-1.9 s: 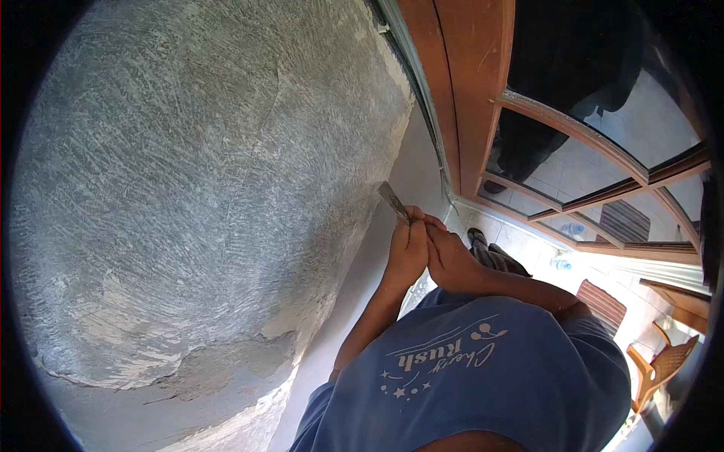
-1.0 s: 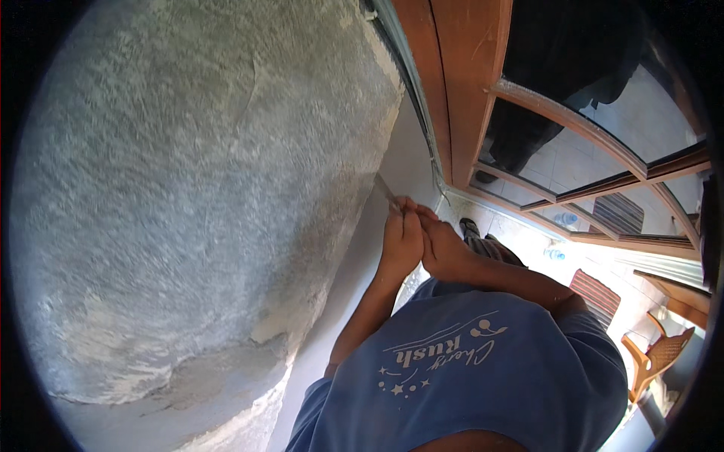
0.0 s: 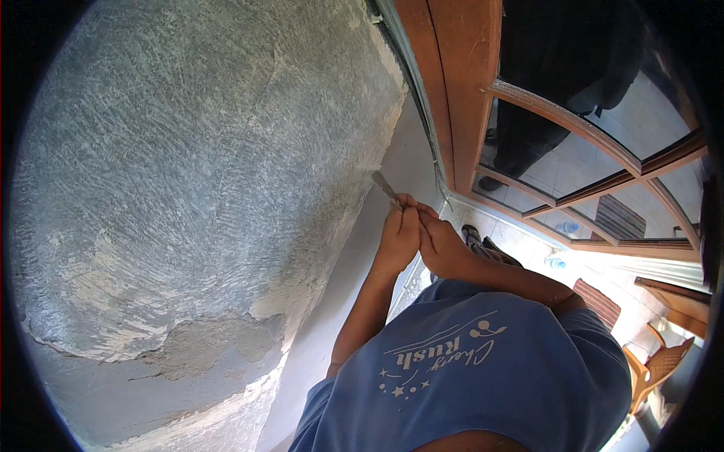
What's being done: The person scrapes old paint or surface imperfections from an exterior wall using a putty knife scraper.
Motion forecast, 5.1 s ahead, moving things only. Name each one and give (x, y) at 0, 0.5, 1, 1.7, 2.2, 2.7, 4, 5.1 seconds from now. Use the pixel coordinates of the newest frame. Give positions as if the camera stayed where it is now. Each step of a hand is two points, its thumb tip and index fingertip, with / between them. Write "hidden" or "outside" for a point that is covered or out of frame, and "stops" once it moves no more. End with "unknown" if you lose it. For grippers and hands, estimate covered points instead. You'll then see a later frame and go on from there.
metal putty knife: (390, 193) (395, 186) (394, 192) (400, 156) (389, 188) (392, 190) (391, 192) (398, 164)
left hand: (411, 208)/(420, 204) (417, 200)/(425, 197) (411, 206)/(420, 203) (417, 174)/(426, 174) (408, 200)/(413, 195) (414, 202)/(422, 199) (415, 204)/(422, 200) (414, 178)/(425, 180)
right hand: (419, 228)/(410, 218) (426, 219)/(417, 203) (418, 226)/(411, 210) (420, 197)/(415, 182) (412, 226)/(409, 212) (420, 225)/(413, 211) (422, 225)/(414, 216) (422, 202)/(414, 186)

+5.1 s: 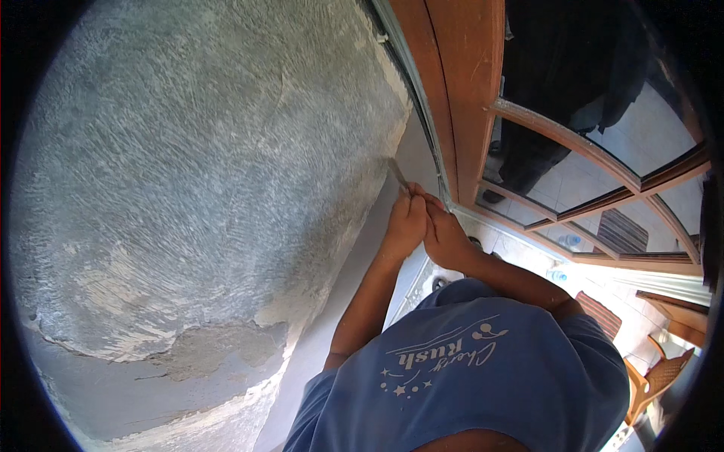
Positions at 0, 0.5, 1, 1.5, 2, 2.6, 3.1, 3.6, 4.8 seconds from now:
metal putty knife: (400, 179) (395, 202) (398, 178) (402, 170) (399, 196) (397, 186) (400, 170) (401, 170) (395, 201)
left hand: (416, 192)/(426, 195) (415, 213)/(422, 208) (416, 196)/(423, 197) (418, 189)/(427, 188) (421, 211)/(429, 208) (413, 204)/(421, 200) (415, 192)/(425, 194) (419, 195)/(426, 195) (418, 214)/(424, 210)
right hand: (423, 216)/(416, 201) (422, 234)/(417, 222) (423, 215)/(412, 197) (423, 209)/(416, 196) (426, 229)/(420, 221) (419, 221)/(411, 207) (421, 210)/(414, 201) (424, 214)/(416, 203) (422, 232)/(417, 226)

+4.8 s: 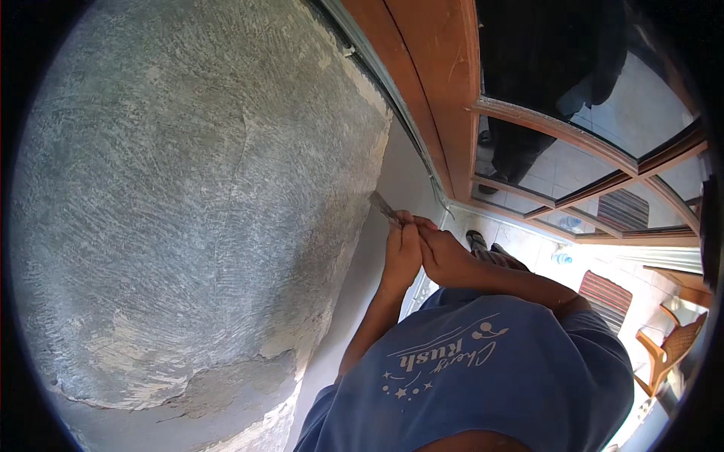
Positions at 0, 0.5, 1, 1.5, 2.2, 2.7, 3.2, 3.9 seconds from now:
metal putty knife: (388, 211) (390, 196) (391, 182) (390, 188) (391, 183) (391, 192) (390, 204) (388, 196)
left hand: (413, 221)/(418, 216) (410, 206)/(418, 203) (410, 199)/(418, 197) (414, 205)/(421, 201) (412, 201)/(418, 198) (414, 206)/(422, 204) (414, 211)/(421, 208) (413, 203)/(424, 203)
right hand: (419, 239)/(414, 233) (418, 227)/(412, 219) (418, 219)/(409, 208) (422, 223)/(415, 212) (419, 220)/(410, 210) (422, 226)/(414, 217) (422, 231)/(413, 222) (424, 225)/(415, 215)

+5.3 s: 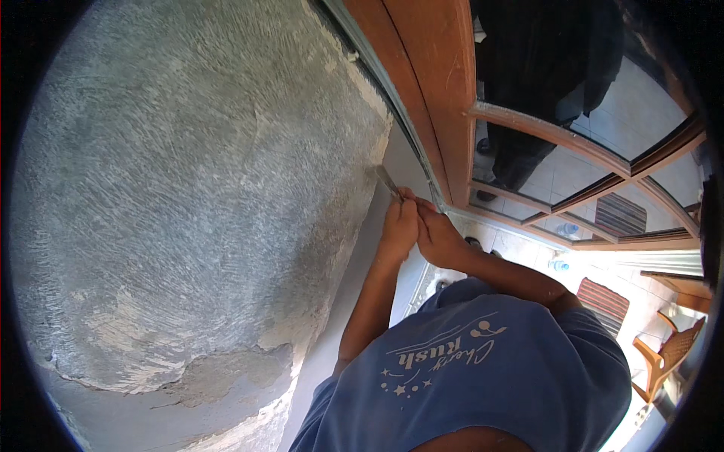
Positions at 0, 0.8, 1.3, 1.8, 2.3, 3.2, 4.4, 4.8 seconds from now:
metal putty knife: (391, 186) (393, 181) (390, 182) (396, 165) (396, 176) (397, 163) (396, 191) (398, 201)
left hand: (412, 201)/(417, 197) (412, 191)/(424, 195) (414, 191)/(424, 189) (415, 180)/(423, 177) (417, 187)/(428, 184) (419, 175)/(427, 172) (413, 190)/(424, 191) (421, 208)/(428, 203)
right hand: (417, 218)/(412, 215) (421, 212)/(412, 201) (419, 206)/(412, 201) (420, 200)/(413, 191) (426, 205)/(419, 198) (426, 189)/(420, 185) (424, 225)/(421, 207) (429, 233)/(423, 211)

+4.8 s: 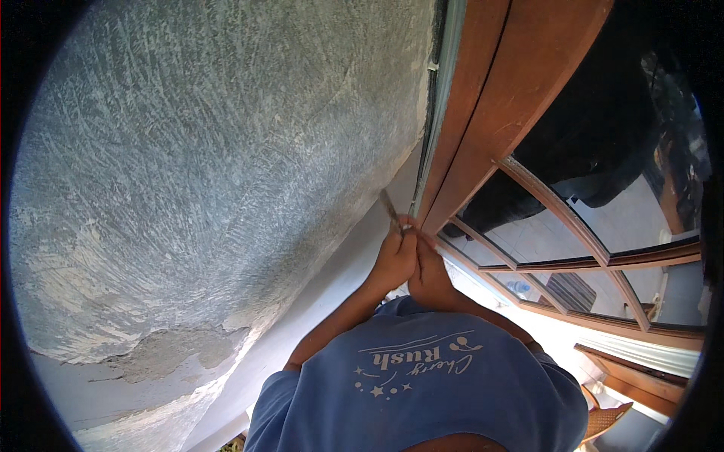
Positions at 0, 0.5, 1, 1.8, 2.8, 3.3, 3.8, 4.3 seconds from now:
metal putty knife: (391, 212) (381, 228) (376, 236) (375, 231) (391, 204) (393, 204) (387, 209) (371, 234)
left hand: (411, 227)/(419, 224) (398, 245)/(405, 240) (393, 253)/(398, 249) (393, 246)/(401, 247) (400, 224)/(407, 222) (403, 225)/(410, 222) (404, 231)/(410, 226) (395, 249)/(400, 243)
right hand: (411, 253)/(412, 230) (397, 270)/(394, 243) (391, 283)/(390, 255) (395, 273)/(393, 245) (400, 252)/(398, 226) (402, 251)/(401, 226) (405, 259)/(401, 233) (395, 274)/(392, 250)

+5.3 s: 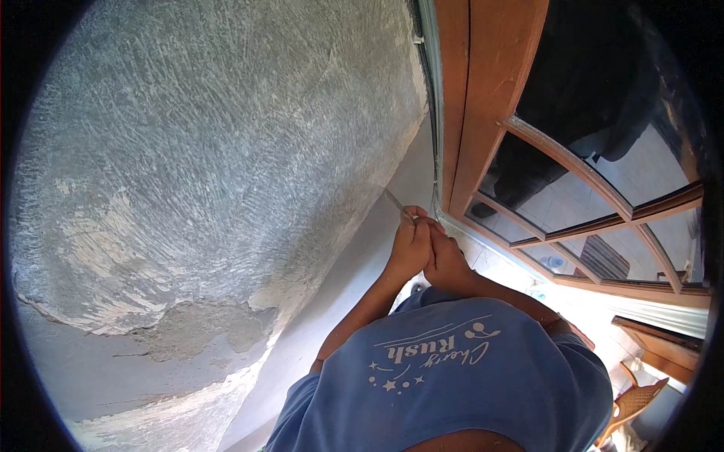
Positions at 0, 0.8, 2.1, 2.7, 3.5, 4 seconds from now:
metal putty knife: (399, 206) (411, 178) (414, 178) (429, 150) (423, 167) (421, 166)
left hand: (421, 221)/(426, 216) (424, 194)/(431, 190) (436, 187)/(439, 180) (444, 167)/(448, 161) (444, 176)/(448, 168) (441, 175)/(447, 171)
right hand: (426, 249)/(420, 226) (425, 222)/(422, 203) (435, 214)/(433, 199) (445, 195)/(440, 176) (445, 206)/(442, 182) (440, 205)/(440, 190)

